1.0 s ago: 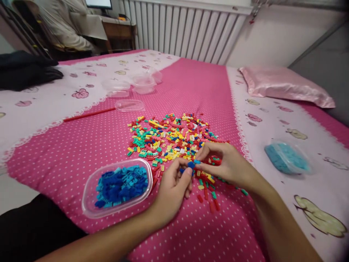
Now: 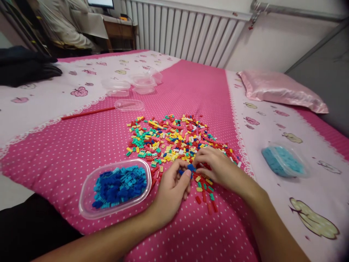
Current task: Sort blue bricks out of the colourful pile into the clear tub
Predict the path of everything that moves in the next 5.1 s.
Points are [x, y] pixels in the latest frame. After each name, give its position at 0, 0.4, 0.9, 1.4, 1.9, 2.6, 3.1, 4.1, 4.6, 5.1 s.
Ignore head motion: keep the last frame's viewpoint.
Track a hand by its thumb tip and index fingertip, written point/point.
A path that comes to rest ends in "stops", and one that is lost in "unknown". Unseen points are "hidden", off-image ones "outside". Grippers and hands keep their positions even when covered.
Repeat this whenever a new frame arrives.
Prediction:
handful of blue bricks: [189, 169] [189, 168] [190, 169] [190, 171] [190, 171] [191, 173] [191, 172] [191, 179] [192, 179] [191, 173]
left hand: [192, 169]/[191, 171] [192, 167]/[190, 169] [198, 171]/[189, 166] [200, 175]/[192, 170] [197, 171]/[190, 167] [198, 175]/[190, 169] [197, 174]/[185, 165] [200, 182]/[199, 175] [200, 182]/[199, 177] [200, 176]/[195, 170]
right hand: [197, 169]/[195, 170] [195, 167]/[198, 164] [201, 167]/[199, 166] [201, 172]/[199, 172] [201, 177]/[197, 168] [200, 176]/[196, 154] [198, 178]/[200, 161] [215, 142]/[217, 146] [204, 142]/[198, 133] [208, 139]/[201, 134]

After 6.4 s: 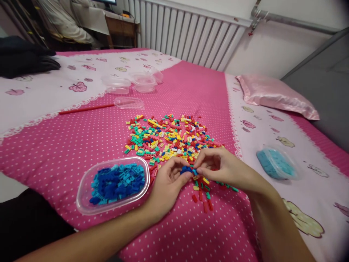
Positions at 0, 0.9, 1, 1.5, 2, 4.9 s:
handful of blue bricks: [188, 171] [189, 170] [189, 170] [191, 177] [190, 178] hidden
left hand: [194, 172]/[188, 167] [192, 172]/[187, 166] [192, 172]/[186, 166] [199, 180]/[192, 173] [199, 181]/[192, 174] unknown
right hand: [196, 174]/[197, 172] [196, 173]/[193, 167] [196, 172]/[194, 167] [205, 173]/[201, 167] [204, 175]/[200, 170] [130, 210]/[117, 171]

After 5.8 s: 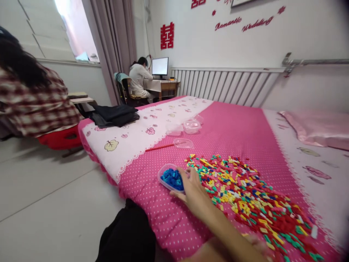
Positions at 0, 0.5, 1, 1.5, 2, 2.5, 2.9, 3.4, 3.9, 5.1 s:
clear tub of blue bricks: [172, 178] [174, 174] [184, 174] [184, 174] [184, 174] [184, 174] [184, 174] [184, 174] [184, 174] [181, 173]
right hand: [174, 190]/[177, 168] [202, 182]/[205, 160] [245, 183]/[246, 172] [241, 188]/[239, 176] [241, 189]/[238, 180] [239, 191]/[235, 182] [238, 192]/[235, 183] [238, 192]/[235, 183] [238, 192]/[234, 183] [247, 189]/[244, 179]

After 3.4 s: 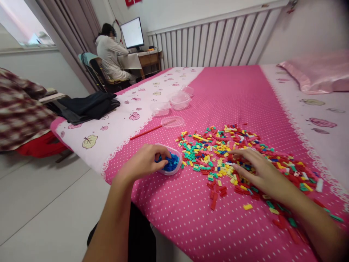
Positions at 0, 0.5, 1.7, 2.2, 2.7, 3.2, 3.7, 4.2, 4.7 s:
clear tub of blue bricks: [168, 161] [168, 161] [167, 158] [189, 166] [207, 180] [223, 194] [225, 196] stops
left hand: [166, 162]/[170, 162] [170, 161]/[167, 162] [162, 143]/[161, 139] [184, 152]/[182, 153] [202, 162]/[200, 166] [216, 177]/[215, 177] [218, 179]/[217, 181] stops
right hand: [233, 164]/[229, 155] [233, 165]/[229, 156] [243, 159]/[239, 149] [254, 153]/[247, 145] [256, 155]/[250, 153] [255, 151]/[254, 150] [248, 167]/[235, 164] [257, 152]/[251, 146] [258, 151]/[254, 147]

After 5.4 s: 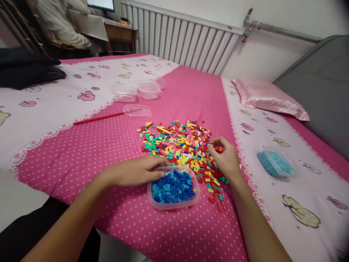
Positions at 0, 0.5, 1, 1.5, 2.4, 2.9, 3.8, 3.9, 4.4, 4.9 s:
small blue brick: [209, 144] [194, 155] hidden hidden hidden hidden hidden hidden hidden hidden
left hand: [169, 174]/[173, 173] [170, 175]/[172, 173] [171, 174]/[173, 172] [170, 174]/[173, 173] [158, 154]/[163, 153] [164, 161]/[166, 159] stops
right hand: [208, 145]/[209, 145] [194, 155]/[194, 156] [205, 149]/[200, 146] [204, 152]/[199, 146] [205, 150]/[199, 148] [206, 151]/[203, 148] [203, 149]/[201, 151] [195, 155]/[195, 157] [198, 153]/[192, 152] [197, 155]/[192, 155]

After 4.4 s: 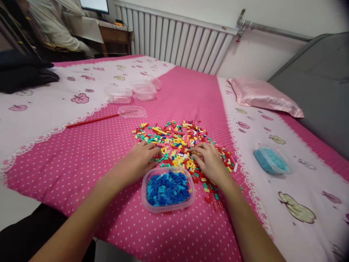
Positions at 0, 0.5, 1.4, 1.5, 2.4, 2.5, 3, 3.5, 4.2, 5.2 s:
clear tub of blue bricks: [168, 189] [168, 189] [168, 189] [168, 189] [168, 189] [168, 189] [168, 189] [168, 189] [171, 190] [192, 152]
left hand: [159, 161]/[159, 160] [160, 162]/[160, 160] [160, 163]/[160, 160] [160, 163]/[160, 159] [172, 172]/[176, 168] [171, 171]/[177, 167] [166, 160]/[173, 156] [172, 161]/[171, 150] [169, 161]/[170, 164] [179, 136]/[181, 129]
right hand: [194, 154]/[188, 152] [193, 156]/[188, 155] [188, 159]/[177, 157] [192, 158]/[179, 153] [185, 156]/[181, 156] [186, 156]/[183, 153] [194, 149]/[186, 150] [189, 154]/[184, 157] [187, 214]/[169, 168] [199, 171]/[196, 135]

